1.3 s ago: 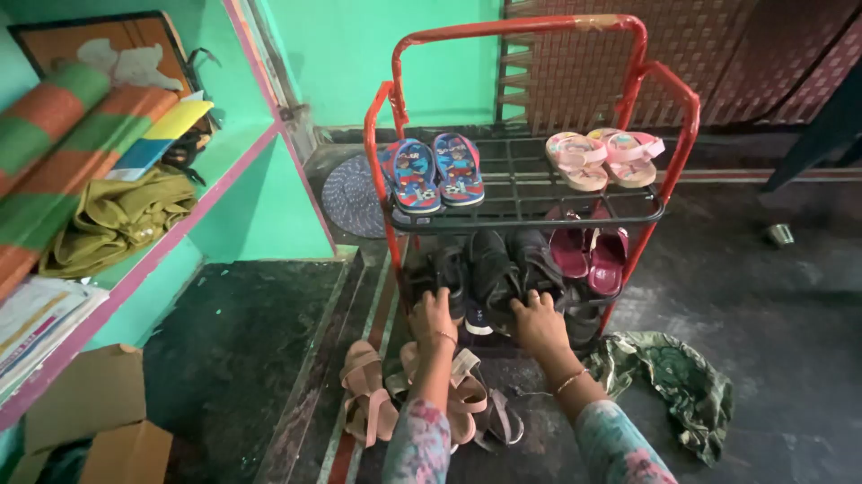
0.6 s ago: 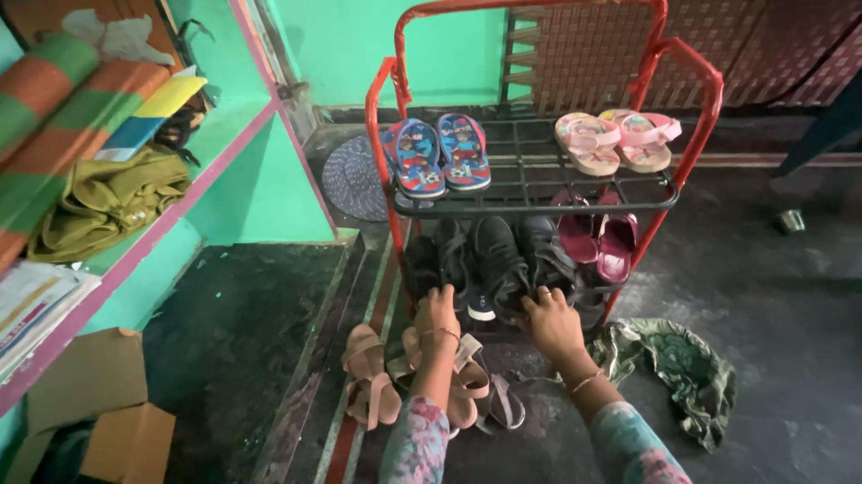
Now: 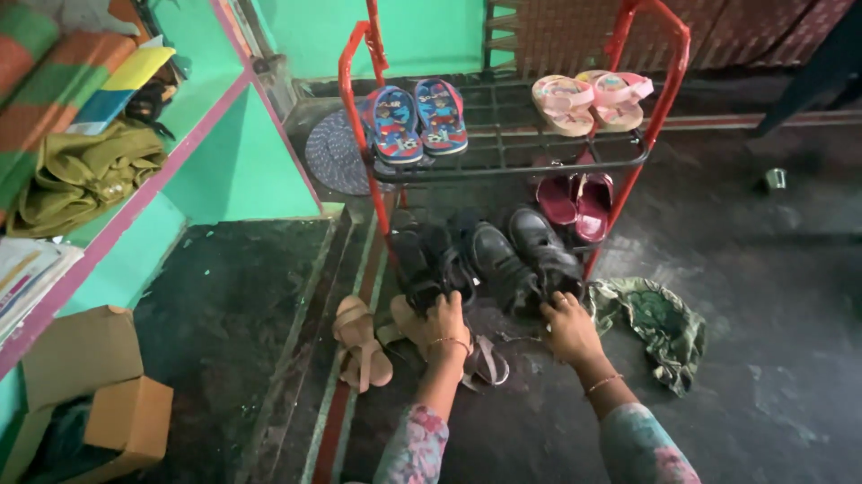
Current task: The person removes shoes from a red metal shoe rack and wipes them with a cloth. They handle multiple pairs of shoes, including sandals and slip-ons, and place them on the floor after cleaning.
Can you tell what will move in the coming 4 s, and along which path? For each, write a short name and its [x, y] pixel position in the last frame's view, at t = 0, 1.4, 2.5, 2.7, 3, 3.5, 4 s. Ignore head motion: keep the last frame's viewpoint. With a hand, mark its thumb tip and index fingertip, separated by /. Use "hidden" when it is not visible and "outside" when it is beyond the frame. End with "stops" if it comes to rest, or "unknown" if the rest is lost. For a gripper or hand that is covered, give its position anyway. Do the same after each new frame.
pair of black strap shoes: [431, 262] [524, 345] stops
pair of black sneakers: [525, 262] [590, 340] [583, 341] stops
pair of maroon slides: [575, 199] [575, 199] [575, 199] [575, 199] [578, 191] [574, 190] [549, 202]
left hand: [457, 319]/[457, 298] [536, 357]/[515, 372] [540, 367]/[533, 348] [523, 293]/[519, 261] [475, 274]/[483, 244] [475, 279]/[481, 241] [476, 258]/[479, 251]
right hand: [545, 328]/[542, 307] [569, 323]/[574, 331] [588, 249]/[592, 244] [561, 234]/[576, 208] [545, 228]/[564, 198] [555, 194]/[565, 191] [546, 207]/[546, 200]

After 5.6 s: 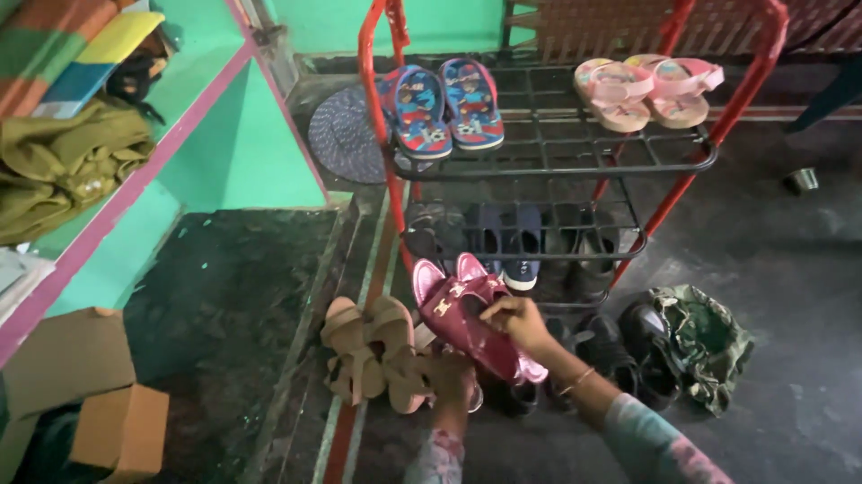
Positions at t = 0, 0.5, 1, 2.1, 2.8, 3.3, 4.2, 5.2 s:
pair of maroon slides: [474, 320] [491, 341] [479, 353] [488, 350] stops
blue cartoon flip-flop: [420, 113] [420, 113] [420, 113] [420, 113] [422, 100] [441, 144] [489, 261] [663, 318]
blue cartoon flip-flop: [473, 104] [473, 104] [473, 104] [473, 104] [478, 89] [510, 132] [545, 256] [706, 317]
left hand: [471, 396]/[466, 381] [457, 392]/[457, 361] [470, 368]/[454, 331] [436, 155]/[425, 123] [425, 144]/[424, 135] [448, 200]/[440, 174] [511, 323]/[496, 300] [679, 378]/[651, 350]
right hand: [494, 322]/[482, 317] [498, 337]/[493, 332] [495, 354]/[494, 346] [507, 134]/[511, 121] [500, 134]/[493, 110] [545, 187]/[540, 161] [566, 317]/[559, 304] [719, 387]/[710, 384]

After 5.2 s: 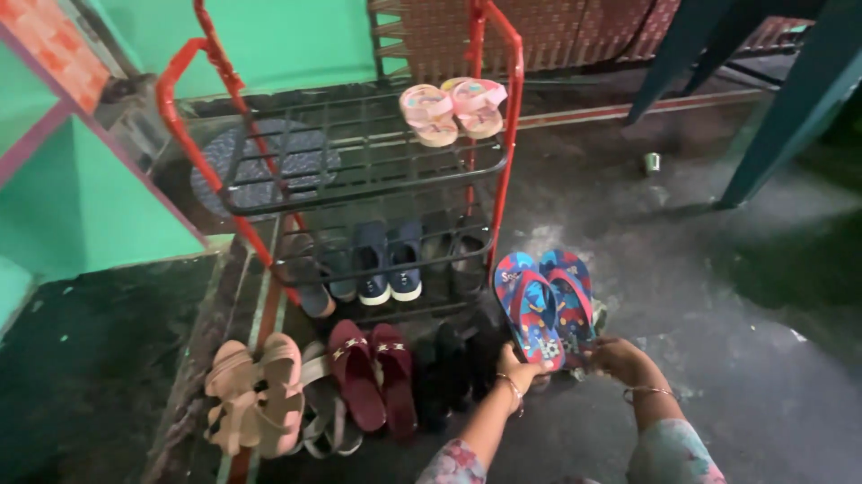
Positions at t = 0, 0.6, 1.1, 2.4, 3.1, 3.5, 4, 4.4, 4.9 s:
pair of black sneakers: [490, 360] [490, 360] [490, 360] [490, 360] [490, 360] [490, 360] [490, 360] [517, 336] [506, 341]
blue cartoon flip-flop: [529, 312] [540, 318] [549, 319] [548, 329] [525, 313] [525, 306] [563, 311] [565, 327] [565, 327]
blue cartoon flip-flop: [570, 304] [578, 325] [586, 343] [576, 358] [594, 308] stops
green camouflage cloth: [595, 323] [595, 323] [607, 289] [594, 340] [582, 262] [623, 213] [641, 255] [595, 279] [414, 297]
left hand: [549, 364]/[528, 343] [557, 361]/[540, 350] [562, 366]/[546, 352] [542, 369]/[520, 364] [536, 352]/[511, 353] [532, 344]/[509, 345] [561, 334]/[548, 336] [564, 341]/[527, 312] [354, 301]/[370, 288]
right hand: [593, 364]/[586, 364] [582, 354]/[577, 347] [646, 284]/[647, 275] [588, 347]/[588, 347] [605, 257]/[595, 240] [687, 226]/[684, 213] [680, 254]/[713, 221] [623, 281]/[605, 260] [498, 302]/[488, 266]

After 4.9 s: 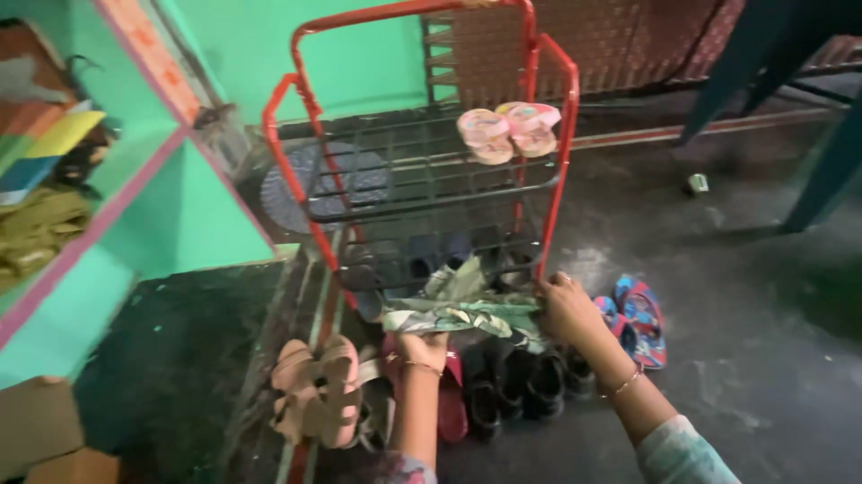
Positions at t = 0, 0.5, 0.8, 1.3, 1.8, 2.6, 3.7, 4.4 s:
green camouflage cloth: [461, 309] [402, 307] [362, 339] [347, 315] [344, 318] [341, 326] [480, 345] [496, 346]
pair of small pink sandals: [509, 132] [509, 132] [509, 132] [509, 132] [494, 125] [446, 118] [674, 328] [684, 373]
left hand: [404, 310]/[419, 298] [344, 331]/[349, 323] [408, 313]/[370, 257] [415, 223]/[416, 188] [408, 220]/[413, 194] [411, 224]/[414, 194] [555, 300]/[566, 285] [564, 320]/[562, 305]
right hand: [543, 316]/[534, 281] [469, 271]/[468, 252] [400, 286]/[397, 252] [472, 190]/[467, 165] [473, 154]/[482, 116] [479, 134]/[487, 123] [677, 316]/[677, 306] [646, 344]/[658, 351]

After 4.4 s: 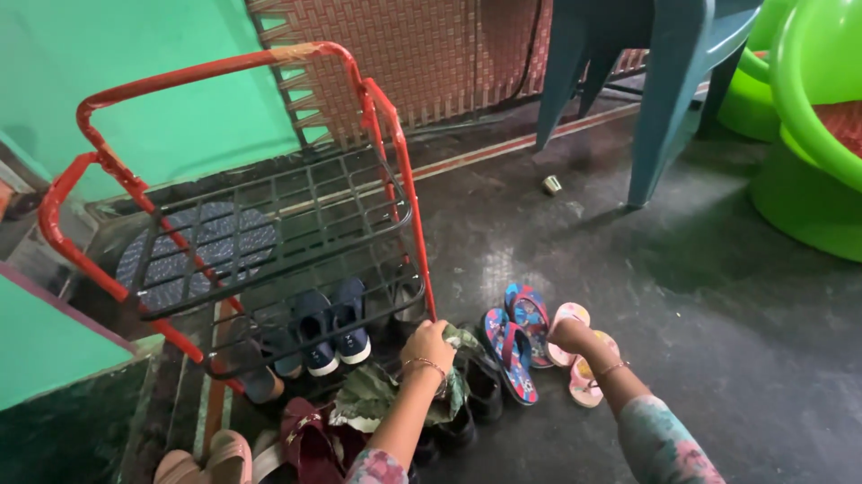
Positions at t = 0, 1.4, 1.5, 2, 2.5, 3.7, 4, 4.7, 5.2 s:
green camouflage cloth: [391, 390] [302, 428] [300, 429] [298, 436] [340, 422] [341, 440] [344, 462] [352, 457] [361, 452]
pair of navy sneakers with white soles: [333, 327] [333, 327] [333, 327] [333, 327] [317, 318] [388, 399] [443, 378] [464, 391] [464, 391]
left hand: [453, 344]/[448, 328] [249, 399]/[239, 397] [250, 398]/[249, 396] [254, 434]/[272, 421] [306, 430]/[306, 420] [325, 400]/[314, 391] [326, 403]/[315, 399] [338, 395]/[332, 393] [334, 404]/[330, 403]
right hand: [544, 337]/[556, 339] [340, 394]/[335, 380] [326, 418]/[314, 388] [291, 426]/[288, 423] [335, 343]/[326, 319] [395, 410]/[395, 390] [488, 376]/[478, 360] [393, 349]/[395, 339] [389, 351]/[393, 326]

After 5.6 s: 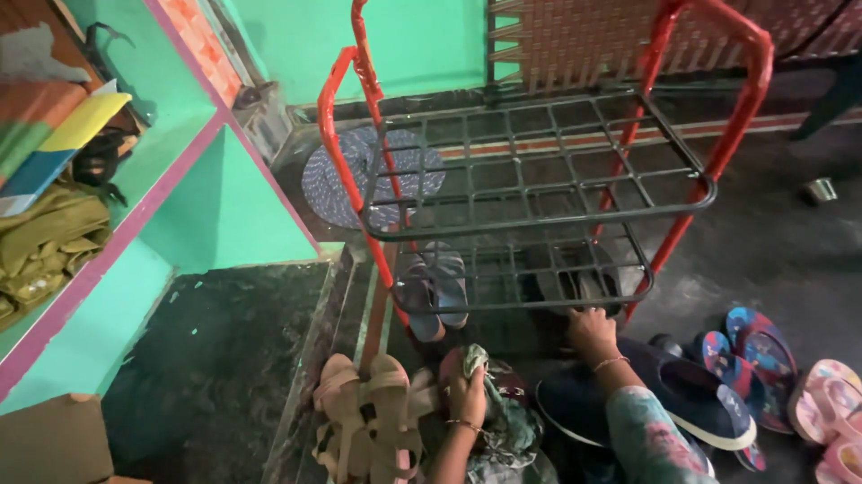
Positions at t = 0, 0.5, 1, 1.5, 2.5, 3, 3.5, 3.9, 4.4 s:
green camouflage cloth: [501, 419] [497, 419] [521, 441] [536, 438] [535, 448] [545, 438] [535, 431] [521, 419] [529, 422]
pair of navy sneakers with white soles: [646, 399] [646, 399] [646, 399] [646, 399] [646, 399] [646, 399] [663, 434] [667, 394] [626, 389]
pair of black slip-on shoes: [572, 285] [553, 306] [557, 348] [656, 354] [776, 344] [755, 351] [762, 351] stops
left hand: [478, 364]/[470, 351] [468, 363]/[457, 348] [508, 370]/[505, 366] [582, 373]/[565, 353] [620, 385]/[598, 371] [625, 379]/[605, 365] [602, 373]/[582, 362] [566, 372]/[555, 368] [575, 390]/[562, 388]
right hand: [572, 322]/[571, 316] [532, 343]/[548, 314] [593, 384]/[587, 342] [718, 396]/[704, 345] [785, 364]/[802, 336] [749, 401]/[739, 362] [721, 447]/[681, 386] [724, 362]/[708, 353] [655, 369]/[666, 350]

